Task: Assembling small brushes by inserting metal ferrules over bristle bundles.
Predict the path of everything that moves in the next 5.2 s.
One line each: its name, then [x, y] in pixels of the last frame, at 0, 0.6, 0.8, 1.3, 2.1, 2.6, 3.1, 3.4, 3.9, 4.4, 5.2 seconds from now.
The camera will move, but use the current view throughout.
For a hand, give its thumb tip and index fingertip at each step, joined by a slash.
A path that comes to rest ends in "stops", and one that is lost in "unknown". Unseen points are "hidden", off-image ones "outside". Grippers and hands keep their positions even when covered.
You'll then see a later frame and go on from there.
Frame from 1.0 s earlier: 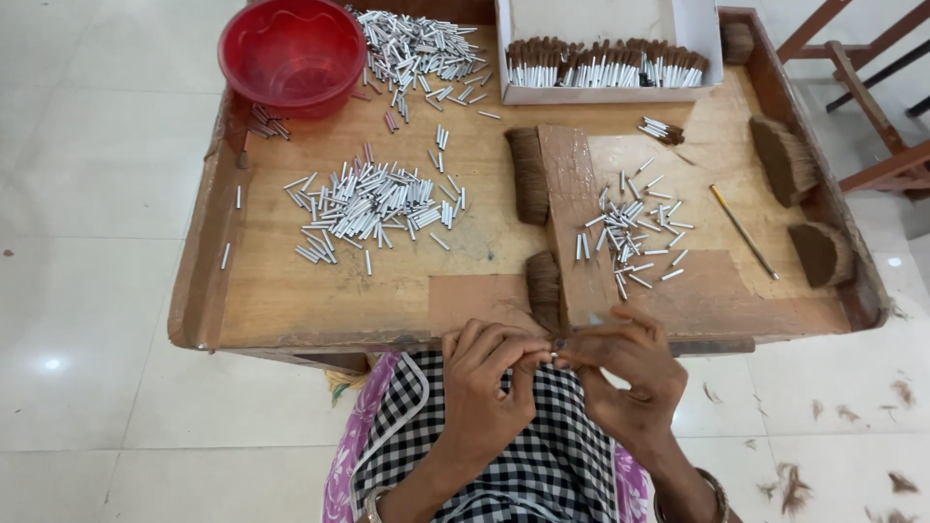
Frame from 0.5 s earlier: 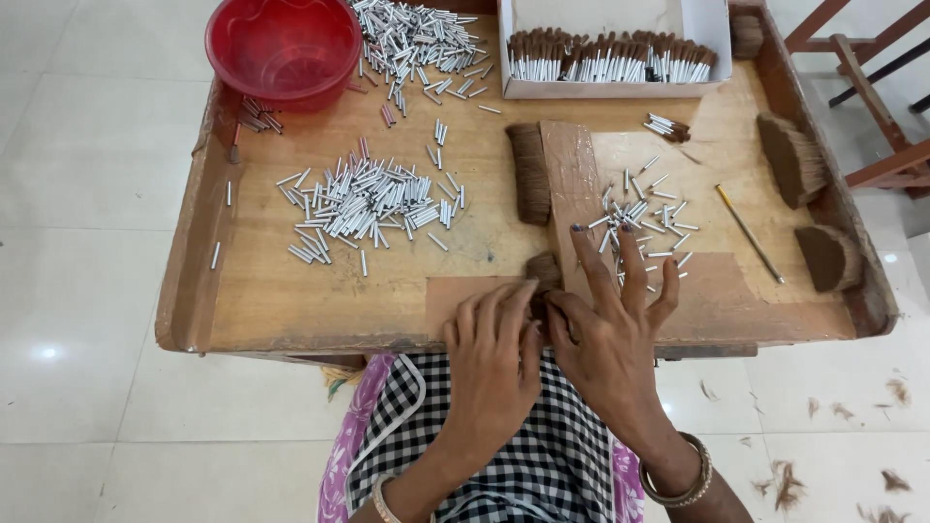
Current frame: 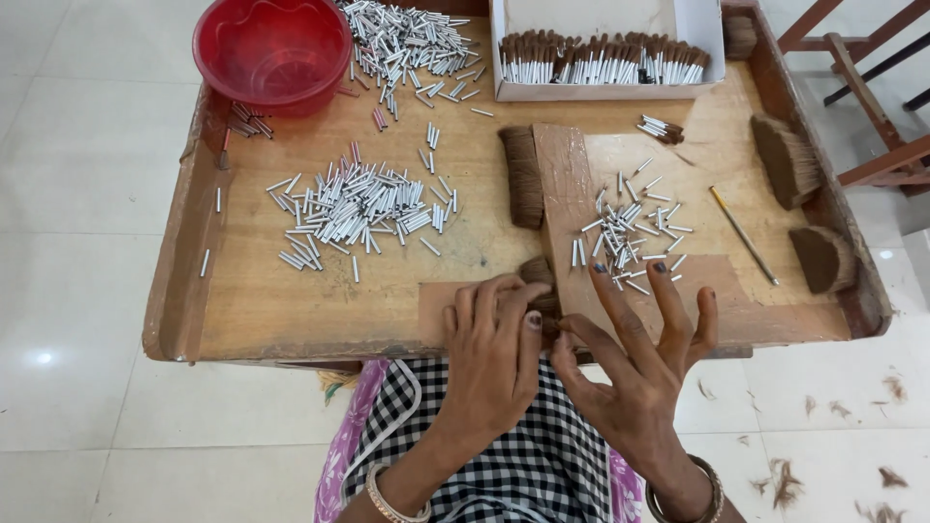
small silver metal ferrule: hidden hidden hidden [498, 295] [534, 345] [510, 342] [514, 343] [532, 356] [544, 368] hidden hidden
small tuft of brown bristles: [554, 328] [560, 350] [543, 350] [537, 327] [549, 350] [519, 345] [526, 343] [540, 357] [551, 370] hidden hidden
left hand: [533, 319]/[538, 290] [551, 354]/[549, 353] [536, 354]/[529, 348] [472, 303]/[481, 296] [506, 339]/[512, 339] [489, 348]/[491, 331] [493, 346]/[498, 341] [511, 351]/[518, 352] [521, 362]/[528, 363] [535, 335]/[512, 274] [555, 315]/[545, 308]
right hand: [568, 332]/[571, 321] [596, 343]/[577, 337] [556, 349]/[546, 338] [559, 332]/[552, 327] [572, 349]/[555, 331] [540, 354]/[518, 334] [545, 338]/[540, 324] [557, 351]/[551, 344] [566, 366]/[558, 363] [554, 299]/[557, 279] [567, 318]/[568, 308]

